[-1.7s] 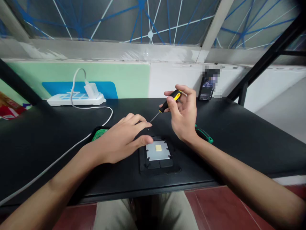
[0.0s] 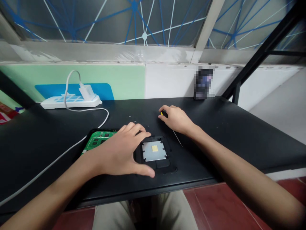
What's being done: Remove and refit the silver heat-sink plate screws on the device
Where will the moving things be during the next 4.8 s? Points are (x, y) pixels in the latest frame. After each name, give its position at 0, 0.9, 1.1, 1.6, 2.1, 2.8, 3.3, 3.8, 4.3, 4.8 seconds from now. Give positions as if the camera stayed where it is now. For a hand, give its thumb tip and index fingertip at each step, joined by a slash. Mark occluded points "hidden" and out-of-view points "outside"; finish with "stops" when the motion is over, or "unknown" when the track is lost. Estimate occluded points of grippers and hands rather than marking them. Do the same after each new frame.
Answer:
black and yellow screwdriver: (166, 119) (174, 123) (174, 123) (174, 123) hidden hidden hidden hidden hidden hidden
silver heat-sink plate with yellow pad: (154, 151) (151, 149) (151, 150) (158, 137) (150, 128) (148, 127) (147, 126) (147, 126) (148, 126) (147, 129)
left hand: (153, 175)/(151, 137) (149, 184)/(148, 141) (148, 184)/(149, 142) (151, 189)/(146, 145) (145, 140)/(142, 116) (143, 134)/(145, 118) (143, 133)/(142, 118) (144, 134)/(142, 117) (142, 134)/(143, 118) (147, 136)/(147, 121)
right hand: (160, 115)/(159, 112) (157, 164)/(153, 142) (155, 161)/(152, 142) (163, 149)/(159, 131) (153, 139)/(153, 120) (151, 138)/(152, 117) (152, 137)/(152, 115) (152, 136)/(152, 114) (153, 140)/(153, 117) (150, 142)/(147, 119)

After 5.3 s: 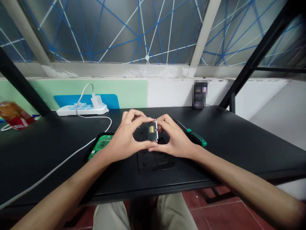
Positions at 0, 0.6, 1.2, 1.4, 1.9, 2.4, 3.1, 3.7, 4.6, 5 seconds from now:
silver heat-sink plate with yellow pad: (153, 132) (151, 133) (149, 130) (149, 129) (150, 130) (151, 133) (147, 123) (155, 135) (150, 131) (149, 134)
left hand: (155, 143)/(153, 122) (155, 143)/(153, 124) (148, 138)/(146, 122) (146, 138)/(145, 122) (146, 138)/(144, 123) (146, 140)/(146, 126) (151, 134)/(146, 116) (161, 153)/(156, 125) (149, 140)/(147, 123) (148, 142)/(146, 127)
right hand: (150, 151)/(149, 124) (152, 144)/(149, 125) (155, 140)/(153, 122) (155, 140)/(154, 121) (155, 140)/(153, 121) (154, 146)/(152, 124) (155, 140)/(152, 119) (150, 152)/(149, 129) (156, 142)/(153, 123) (156, 146)/(153, 127)

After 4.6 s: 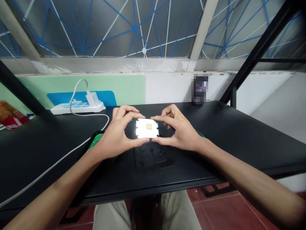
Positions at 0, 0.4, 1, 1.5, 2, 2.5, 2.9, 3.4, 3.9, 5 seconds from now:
black and yellow screwdriver: hidden hidden hidden (172, 120) (172, 120) (172, 120) (172, 120) (174, 122) (175, 124) (168, 110)
silver heat-sink plate with yellow pad: (147, 128) (147, 132) (151, 137) (152, 148) (151, 147) (152, 147) (152, 148) (152, 148) (153, 149) (154, 153)
left hand: (147, 138)/(144, 119) (146, 140)/(143, 125) (152, 146)/(148, 132) (153, 158)/(147, 145) (154, 157)/(146, 144) (154, 157)/(147, 144) (151, 157)/(146, 146) (151, 158)/(146, 146) (150, 160)/(147, 147) (153, 170)/(150, 143)
right hand: (154, 140)/(151, 120) (154, 144)/(150, 124) (157, 150)/(151, 131) (159, 160)/(152, 144) (159, 159)/(151, 143) (159, 160)/(152, 143) (159, 161)/(151, 142) (157, 135)/(156, 127) (170, 118)/(173, 113) (165, 106)/(163, 98)

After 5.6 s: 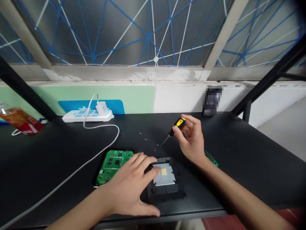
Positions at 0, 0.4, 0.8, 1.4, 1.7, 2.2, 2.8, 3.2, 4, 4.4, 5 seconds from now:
black and yellow screwdriver: (175, 129) (173, 131) (176, 130) (186, 136) (184, 136) (183, 136) (194, 137) (188, 138) stops
tiny black screw: (157, 149) (157, 148) (159, 152) (172, 166) (171, 165) (171, 164) (176, 163) (172, 163) stops
left hand: (160, 218)/(160, 172) (158, 216)/(161, 172) (157, 214)/(161, 171) (178, 200)/(169, 160) (176, 201)/(169, 162) (175, 203)/(171, 166) (175, 201)/(171, 168) (175, 199)/(170, 169) stops
right hand: (175, 129)/(182, 117) (172, 130)/(179, 119) (177, 127)/(184, 116) (187, 129)/(188, 121) (186, 129)/(187, 121) (183, 129)/(186, 121) (195, 129)/(201, 120) (189, 133)/(195, 122) (188, 134)/(195, 122) (187, 135)/(194, 123) (187, 137)/(195, 123)

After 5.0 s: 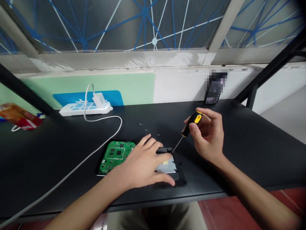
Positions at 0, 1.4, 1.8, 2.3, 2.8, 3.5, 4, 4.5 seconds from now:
black and yellow screwdriver: (189, 128) (178, 135) (183, 135) (184, 134) (184, 136) (183, 135) (186, 139) (187, 140)
left hand: (177, 186)/(171, 159) (163, 195)/(170, 154) stops
right hand: (189, 125)/(198, 110) (183, 136)/(184, 122) (180, 134)/(189, 119) (193, 133)/(192, 115) (196, 135)/(190, 119) (196, 135)/(189, 119) (178, 142)/(190, 126) (176, 142)/(190, 128)

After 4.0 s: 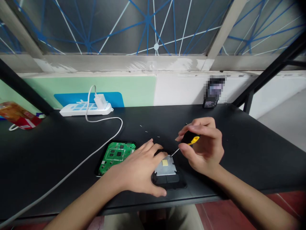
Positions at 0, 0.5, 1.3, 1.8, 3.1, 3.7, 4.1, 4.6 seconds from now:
right hand: (179, 143)/(190, 127) (176, 144)/(191, 130) (190, 137)/(190, 118) (193, 137)/(189, 118) (185, 141)/(188, 124) (179, 140)/(184, 127) (184, 139)/(187, 125) (183, 135)/(191, 117)

